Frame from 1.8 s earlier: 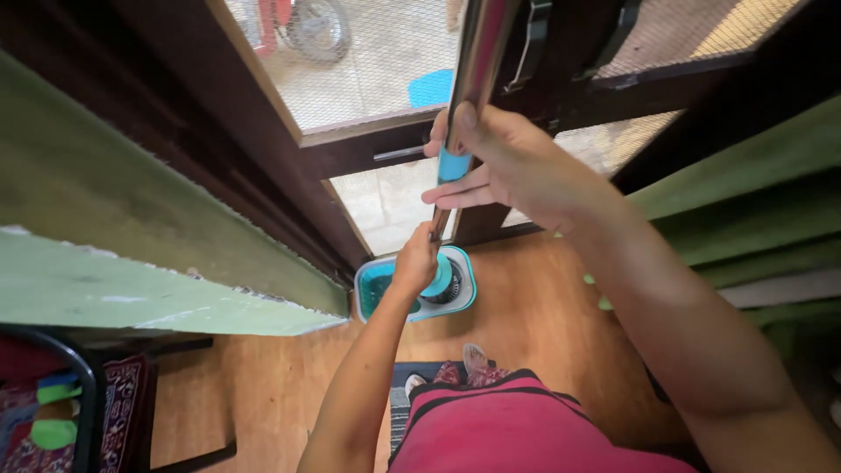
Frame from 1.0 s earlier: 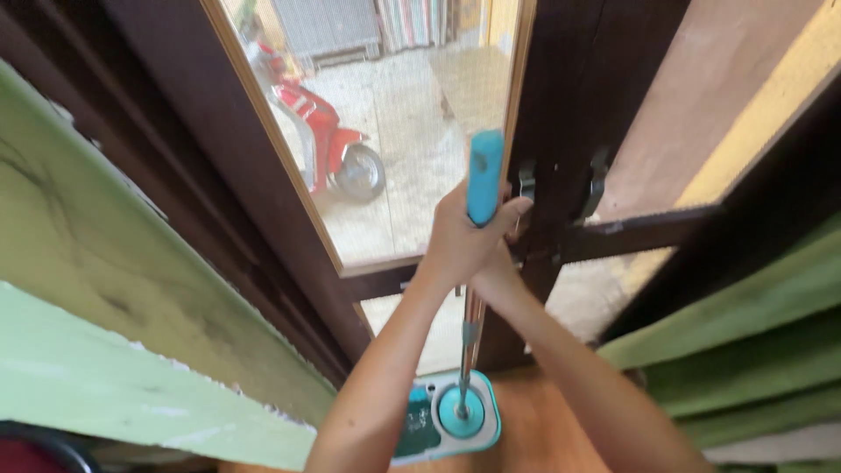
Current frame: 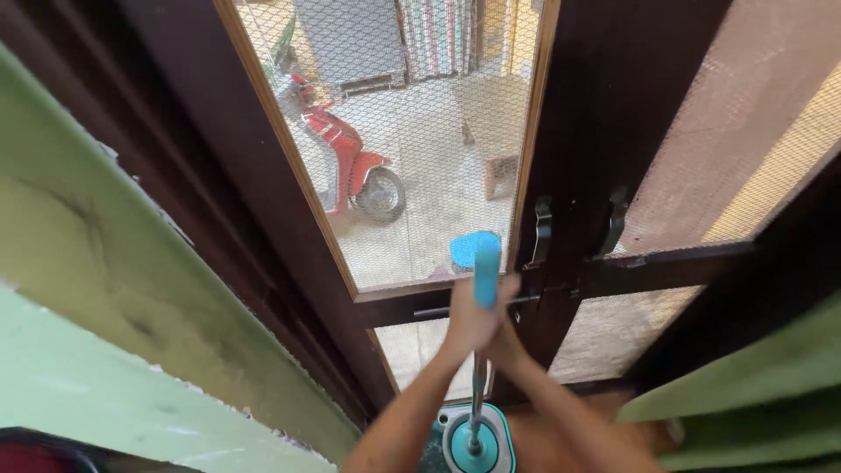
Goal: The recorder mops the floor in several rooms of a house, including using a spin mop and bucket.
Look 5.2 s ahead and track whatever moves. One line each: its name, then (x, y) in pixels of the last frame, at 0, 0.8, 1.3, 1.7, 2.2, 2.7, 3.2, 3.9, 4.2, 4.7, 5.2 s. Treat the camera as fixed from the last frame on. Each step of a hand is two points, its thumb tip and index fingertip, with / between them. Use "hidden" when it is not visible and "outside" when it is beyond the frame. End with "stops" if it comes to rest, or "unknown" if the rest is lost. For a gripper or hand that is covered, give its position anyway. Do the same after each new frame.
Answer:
spin mop with teal grip and head: (480, 361) (477, 394) outside outside outside hidden hidden hidden hidden hidden hidden
left hand: (515, 284)/(497, 304) (501, 323)/(483, 339) (434, 470)/outside outside outside unknown
right hand: (463, 323)/(470, 298) (464, 366)/(468, 348) outside/(445, 471) outside outside outside unknown

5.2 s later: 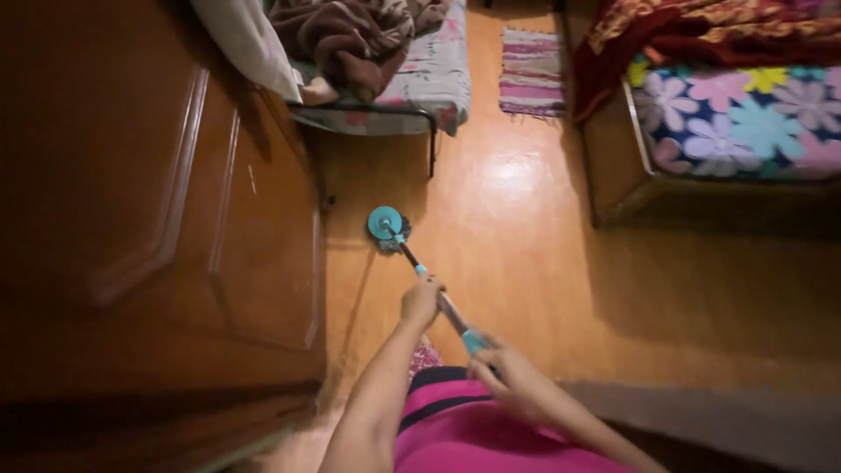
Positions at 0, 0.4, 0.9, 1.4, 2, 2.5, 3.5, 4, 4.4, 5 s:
spin mop with teal grip and head: (426, 279) (411, 173) (381, 65) outside outside outside (470, 46) (406, 70) (386, 82) (340, 110)
brown wooden door: (171, 223) (171, 223) (171, 223) (137, 187) (181, 200) (209, 200) (441, 302) stops
left hand: (438, 291)/(442, 284) (440, 199)/(436, 187) (330, 70)/(332, 64) outside outside outside (475, 72)/(477, 77) (420, 84)/(417, 89) (408, 94)/(403, 95) (369, 99)/(367, 102)
right hand: (473, 369)/(475, 374) (472, 221)/(471, 212) (425, 87)/(423, 79) outside outside (453, 13)/(451, 13) (553, 14)/(544, 21) (463, 45)/(460, 53) (435, 54)/(425, 65) (397, 65)/(387, 87)

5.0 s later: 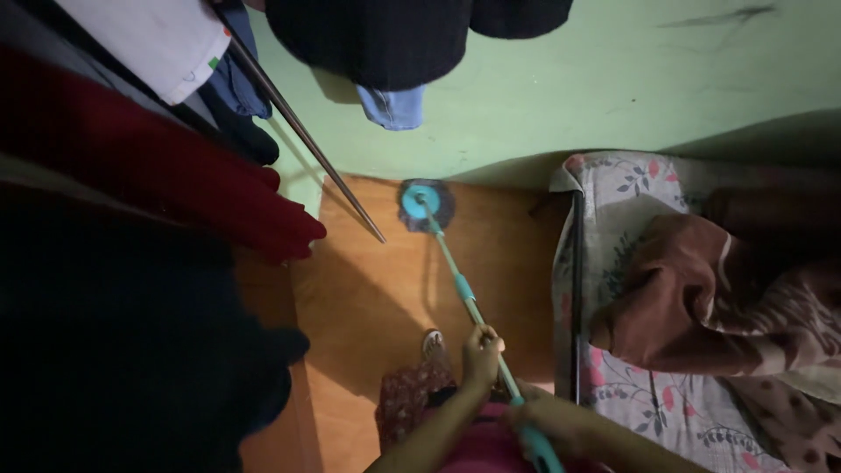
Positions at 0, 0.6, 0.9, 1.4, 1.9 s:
spin mop with teal grip and head: (472, 305) (446, 243) (486, 272) (546, 264) (473, 312)
left hand: (502, 343)/(497, 340) (486, 254)/(466, 240) (529, 300)/(514, 279) (540, 261)/(546, 247) (499, 298)/(485, 303)
right hand: (510, 420)/(497, 385) (512, 284)/(497, 268) (565, 340)/(542, 322) (563, 305)/(585, 278) (461, 382)/(478, 381)

